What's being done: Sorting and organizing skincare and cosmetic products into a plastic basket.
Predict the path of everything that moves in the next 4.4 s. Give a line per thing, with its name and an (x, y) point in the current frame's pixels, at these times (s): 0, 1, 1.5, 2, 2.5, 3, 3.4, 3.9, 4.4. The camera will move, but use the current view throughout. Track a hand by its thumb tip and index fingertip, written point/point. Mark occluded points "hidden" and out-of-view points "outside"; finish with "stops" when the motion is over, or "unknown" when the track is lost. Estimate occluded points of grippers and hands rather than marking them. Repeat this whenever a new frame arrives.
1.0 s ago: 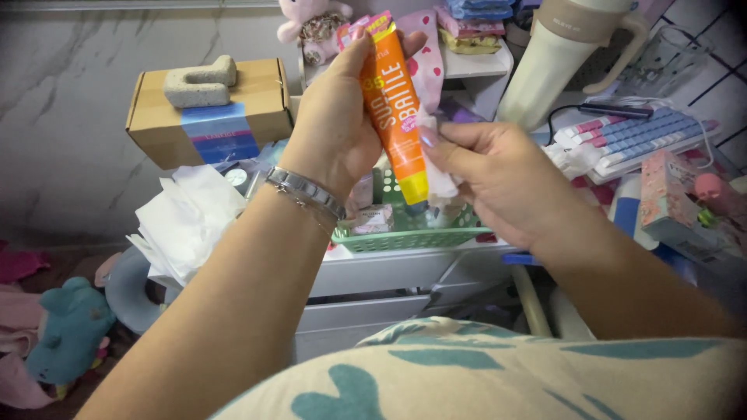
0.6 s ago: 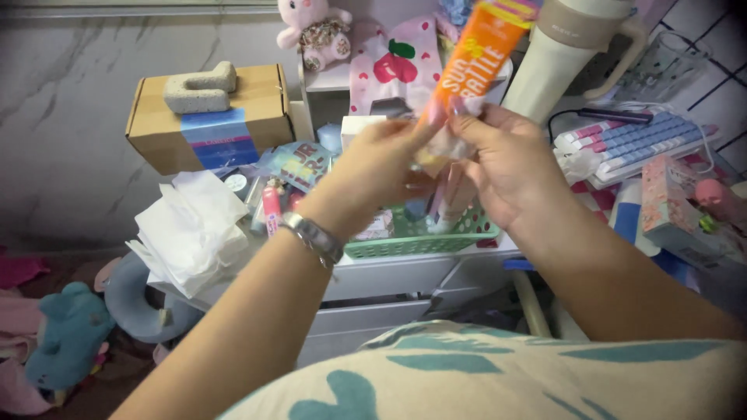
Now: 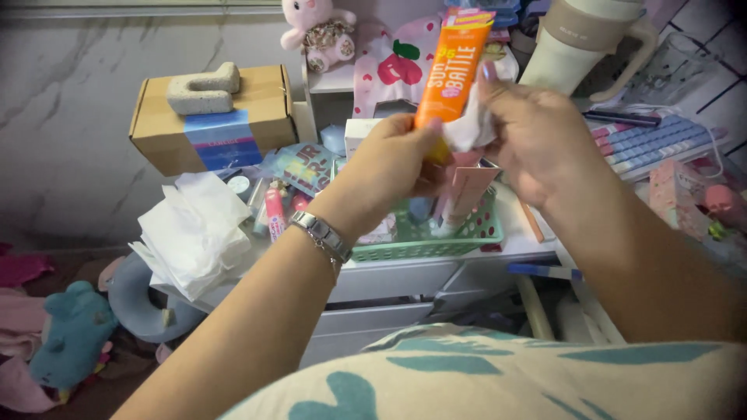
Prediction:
orange sunscreen tube with yellow cap: (451, 84) (459, 89) (465, 81) (475, 96) (491, 87) (472, 97) (486, 77) (444, 69) (479, 79)
white wet wipe: (469, 121) (457, 97) (449, 92) (472, 82) (457, 96) (554, 44) (461, 100) (535, 98) (527, 90)
left hand: (436, 121)/(443, 133) (445, 131)/(435, 146) (450, 129)/(435, 144) (467, 150)/(434, 139) (467, 148)/(435, 147) (455, 147)/(432, 138) (450, 145)/(417, 158) (423, 127)/(414, 67) (491, 167)/(468, 89)
right hand: (491, 78)/(475, 84) (479, 103)/(471, 106) (461, 105)/(458, 102) (483, 70)/(470, 73) (465, 94)/(455, 84) (556, 26)/(540, 20) (465, 86)/(450, 74) (566, 42)/(537, 48) (521, 20)/(502, 19)

